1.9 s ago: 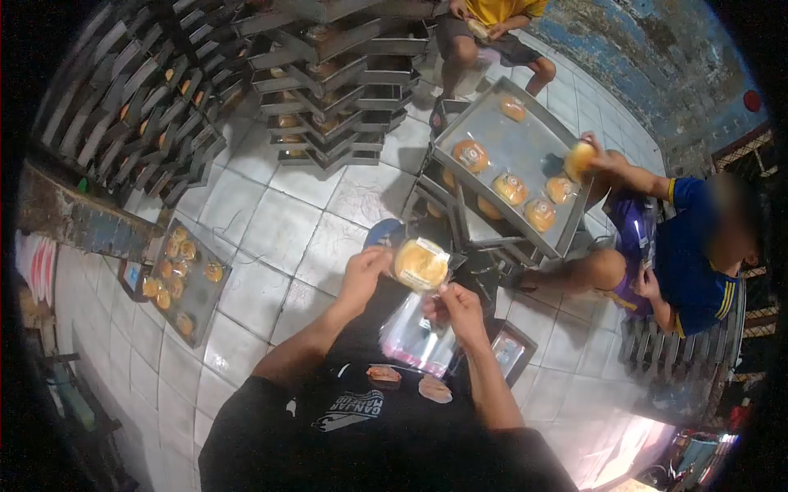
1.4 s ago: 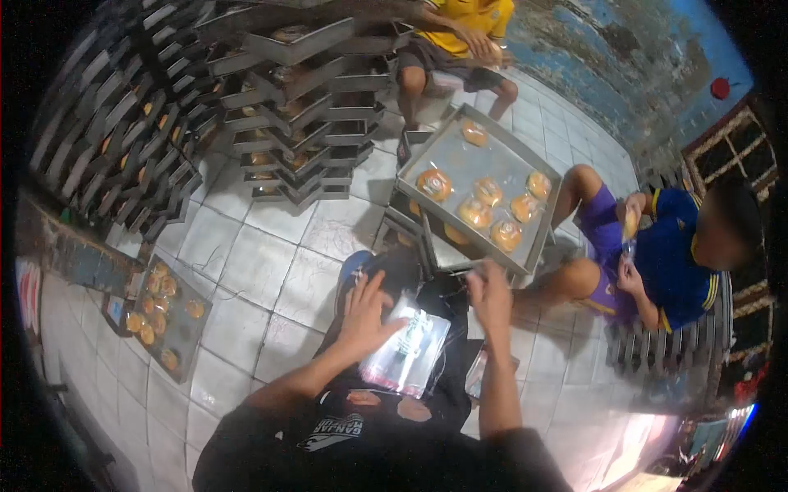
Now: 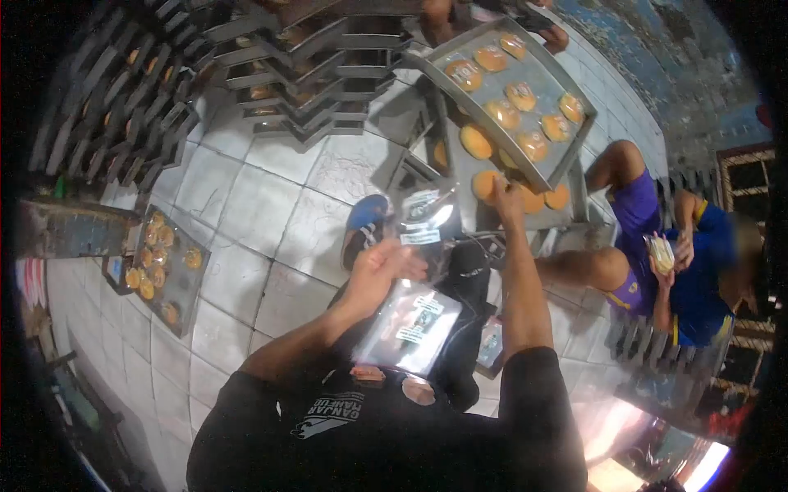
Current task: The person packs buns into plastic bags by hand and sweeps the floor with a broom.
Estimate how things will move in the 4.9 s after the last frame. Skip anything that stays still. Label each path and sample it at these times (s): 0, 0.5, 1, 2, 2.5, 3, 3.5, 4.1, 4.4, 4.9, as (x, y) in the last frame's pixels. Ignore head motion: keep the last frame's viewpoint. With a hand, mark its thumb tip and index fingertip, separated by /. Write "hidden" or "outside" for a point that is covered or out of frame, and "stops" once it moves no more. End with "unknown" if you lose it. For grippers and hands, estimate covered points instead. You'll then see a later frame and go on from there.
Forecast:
round golden bun: (488, 186) (504, 203) (446, 250) (401, 195) (423, 244) (411, 246) (486, 188) stops
round golden bun: (529, 199) (529, 199) (529, 199) (529, 199) (529, 199) (529, 199) (529, 199) (527, 197) (522, 201) (437, 310)
clear printed plastic bag: (421, 221) (406, 200) (450, 208) (401, 200) (423, 237) (411, 243) (486, 188) stops
left hand: (407, 250)/(416, 250) (392, 221)/(400, 223) (450, 257)/(468, 258) (361, 193)/(406, 189) (402, 239)/(419, 242) (372, 261)/(376, 264) (404, 324)/(414, 307) (391, 248)/(395, 260) (384, 246)/(395, 250) (399, 209)/(403, 215)
right hand: (494, 177)/(507, 178) (515, 229)/(520, 212) (461, 308)/(470, 302) (385, 426)/(387, 414) (459, 266)/(457, 257) (435, 290)/(430, 305) (473, 296)/(491, 275) (534, 183)/(540, 178) (517, 202)/(533, 185) (440, 326)/(454, 310)

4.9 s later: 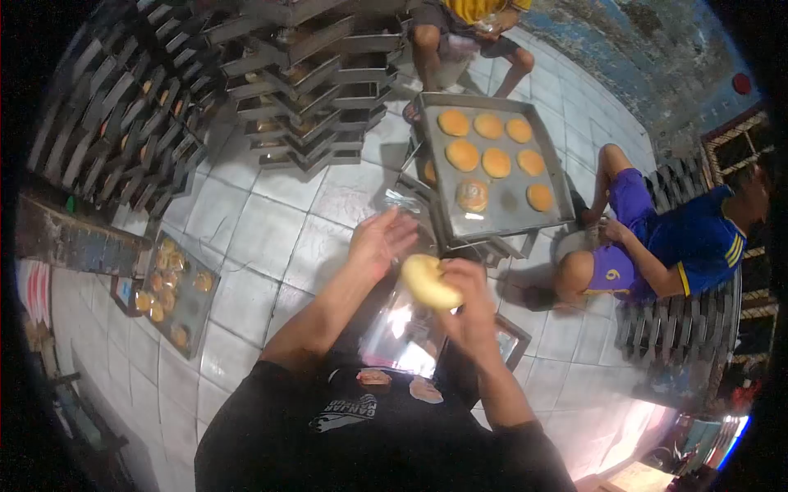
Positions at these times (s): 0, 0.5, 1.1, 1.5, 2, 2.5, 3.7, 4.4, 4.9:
round golden bun: (428, 282) (391, 254) (403, 211) (403, 215) (415, 259) (406, 250) (501, 201) (507, 199) (507, 199)
round golden bun: (462, 154) (462, 154) (462, 154) (462, 154) (462, 154) (462, 154) (462, 154) (465, 152) (449, 256)
clear printed plastic bag: (401, 219) (393, 215) (400, 210) (403, 218) (416, 254) (406, 249) (501, 201) (507, 199) (507, 199)
clear printed plastic bag: hidden hidden hidden hidden hidden hidden (418, 243) (405, 231) (417, 209)
left hand: (392, 207)/(396, 213) (378, 226)/(401, 227) (408, 220)/(419, 214) (367, 198)/(406, 196) (390, 228)/(408, 226) (370, 246)/(371, 253) (399, 245)/(404, 253) (381, 229)/(394, 234) (419, 213)/(437, 222)
right hand: (433, 296)/(442, 277) (392, 293)/(389, 266) (414, 256)/(413, 233) (384, 333)/(387, 325) (442, 246)/(443, 246) (446, 260)/(440, 272) (490, 185)/(494, 184) (463, 154)/(470, 146) (452, 277)/(463, 261)

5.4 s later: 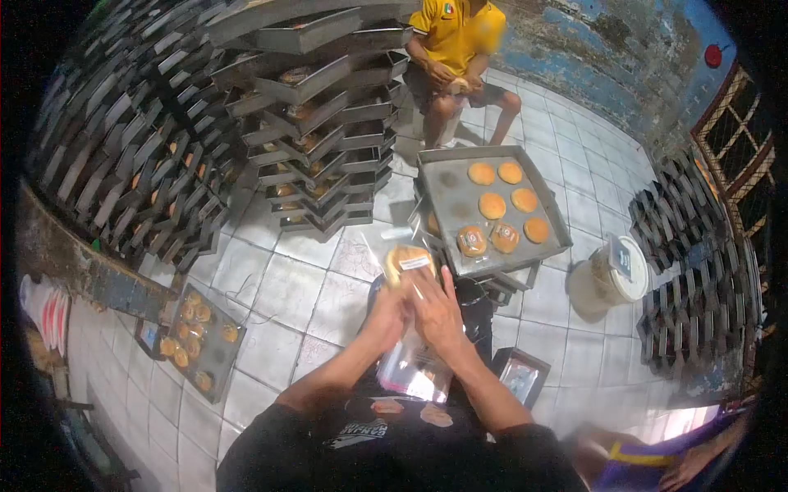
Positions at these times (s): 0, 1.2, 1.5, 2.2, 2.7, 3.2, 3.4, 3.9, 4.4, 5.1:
round golden bun: (408, 266) (416, 292) (426, 291) (432, 287) (453, 207) stops
round golden bun: (492, 205) (492, 205) (492, 205) (492, 205) (492, 205) (492, 205) (492, 205) (489, 203) (462, 245) (410, 296)
clear printed plastic bag: (405, 256) (419, 294) (428, 288) (433, 288) (453, 207) stops
clear printed plastic bag: hidden hidden hidden hidden hidden (412, 281) (406, 283) (410, 285) (387, 255) (410, 270)
left hand: (398, 277)/(411, 266) (385, 268)/(406, 266) (396, 258)/(411, 262) (393, 281)/(397, 279) (414, 339)/(428, 326) (405, 285)/(415, 292) (402, 284)/(406, 294) (405, 287)/(408, 292) (378, 254)/(390, 257) (393, 268)/(417, 275)
right hand: (416, 302)/(407, 274) (420, 304)/(426, 286) (437, 264)/(439, 266) (444, 295)/(436, 302) (443, 334)/(446, 309) (531, 276)/(516, 278) (507, 248)/(510, 251) (485, 193)/(494, 198) (457, 255)/(463, 238) (417, 308)/(408, 291)

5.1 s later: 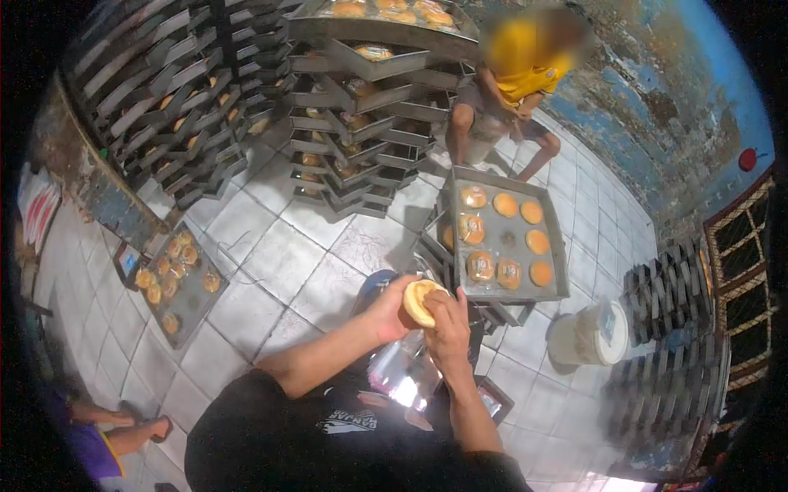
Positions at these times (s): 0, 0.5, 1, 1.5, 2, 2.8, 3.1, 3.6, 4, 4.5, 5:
round golden bun: (422, 303) (431, 271) (419, 264) (428, 301) (420, 318) (493, 268) (506, 236) stops
round golden bun: (540, 273) (540, 273) (540, 273) (540, 273) (540, 273) (540, 273) (540, 273) (540, 273) (539, 271) (496, 296) (421, 294)
clear printed plastic bag: (422, 277) (430, 268) (417, 265) (428, 299) (421, 310) (493, 268) (506, 236) stops
clear printed plastic bag: hidden hidden hidden hidden hidden hidden hidden (420, 276) (435, 299) (418, 260) (420, 264)
left hand: (415, 272)/(436, 285) (419, 270)/(434, 268) (391, 241)/(425, 245) (417, 272)/(425, 279) (414, 259)/(423, 267) (438, 285)/(437, 269) (413, 338)/(431, 328) (433, 281)/(436, 291) (435, 288)/(438, 295) (423, 255)/(426, 259) (418, 267)/(435, 273)
right hand: (429, 317)/(428, 299) (426, 309)/(425, 285) (413, 415)/(426, 402) (456, 290)/(455, 287) (469, 282)/(462, 301) (500, 278)/(521, 264) (463, 320)/(474, 296) (544, 278)/(552, 273) (536, 259)/(543, 268) (495, 304)/(507, 285) (419, 322)/(425, 298)

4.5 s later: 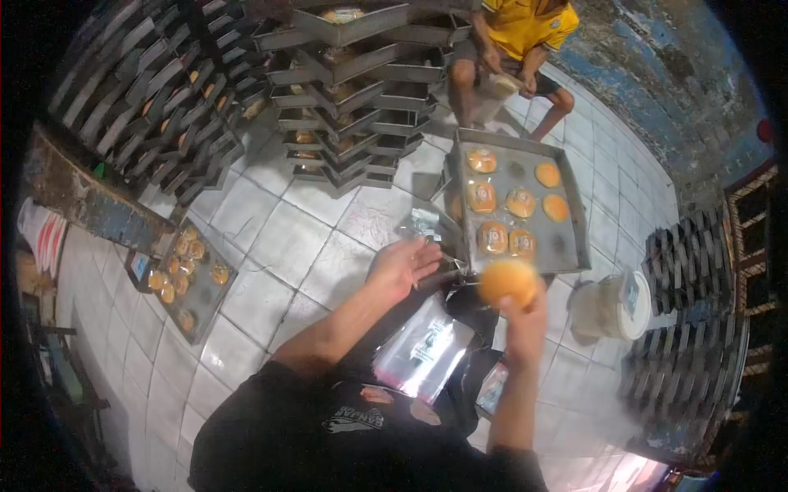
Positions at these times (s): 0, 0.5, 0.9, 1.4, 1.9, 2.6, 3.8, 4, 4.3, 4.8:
round golden bun: (507, 283) (419, 284) (427, 243) (399, 235) (430, 289) (441, 285) (564, 248) stops
round golden bun: (555, 208) (555, 208) (555, 208) (555, 208) (555, 208) (555, 208) (556, 208) (555, 206) (554, 199) (464, 290)
clear printed plastic bag: (424, 236) (424, 242) (428, 237) (399, 237) (432, 283) (441, 285) (564, 248) stops
left hand: (422, 238)/(426, 241) (415, 254)/(435, 259) (425, 248)/(435, 236) (369, 218)/(405, 217) (420, 252)/(429, 257) (412, 274)/(414, 278) (427, 260)/(433, 268) (430, 258)/(437, 264) (423, 247)/(434, 251) (446, 240)/(452, 245)
right hand: (503, 297)/(519, 271) (416, 319)/(420, 294) (428, 286)/(428, 262) (393, 425)/(396, 415) (454, 277)/(457, 275) (456, 305)/(456, 297) (563, 211)/(565, 214) (559, 200)/(558, 206) (554, 197)/(560, 198) (460, 319)/(465, 300)

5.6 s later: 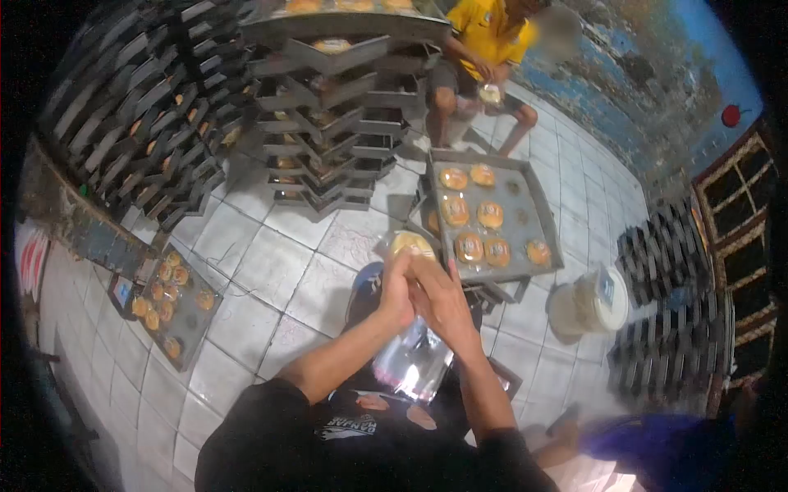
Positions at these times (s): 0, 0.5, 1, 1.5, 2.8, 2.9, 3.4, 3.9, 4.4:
round golden bun: (412, 247) (386, 259) (407, 299) (416, 287) (558, 218) (558, 218) (558, 218) (558, 218) hidden
stack of clear plastic bags: (414, 360) (414, 360) (414, 360) (414, 360) (419, 348) (414, 359) (402, 355) stops
clear printed plastic bag: (410, 245) (385, 260) (406, 293) (417, 278) (558, 218) (558, 218) (558, 218) (558, 218) hidden
left hand: (400, 249)/(416, 246) (357, 241)/(386, 241) (404, 262)/(410, 263) (396, 243)/(405, 252) (413, 334)/(419, 329) (412, 333)/(423, 326) (403, 340)/(408, 330) (402, 332)/(405, 323) (400, 329)/(393, 325)
right hand: (416, 287)/(417, 269) (430, 295)/(444, 278) (437, 273)/(440, 269) (457, 258)/(457, 272) (473, 341)/(480, 319) (456, 338)/(465, 325) (436, 338)/(446, 323) (452, 325)/(460, 310) (453, 325)/(466, 312)

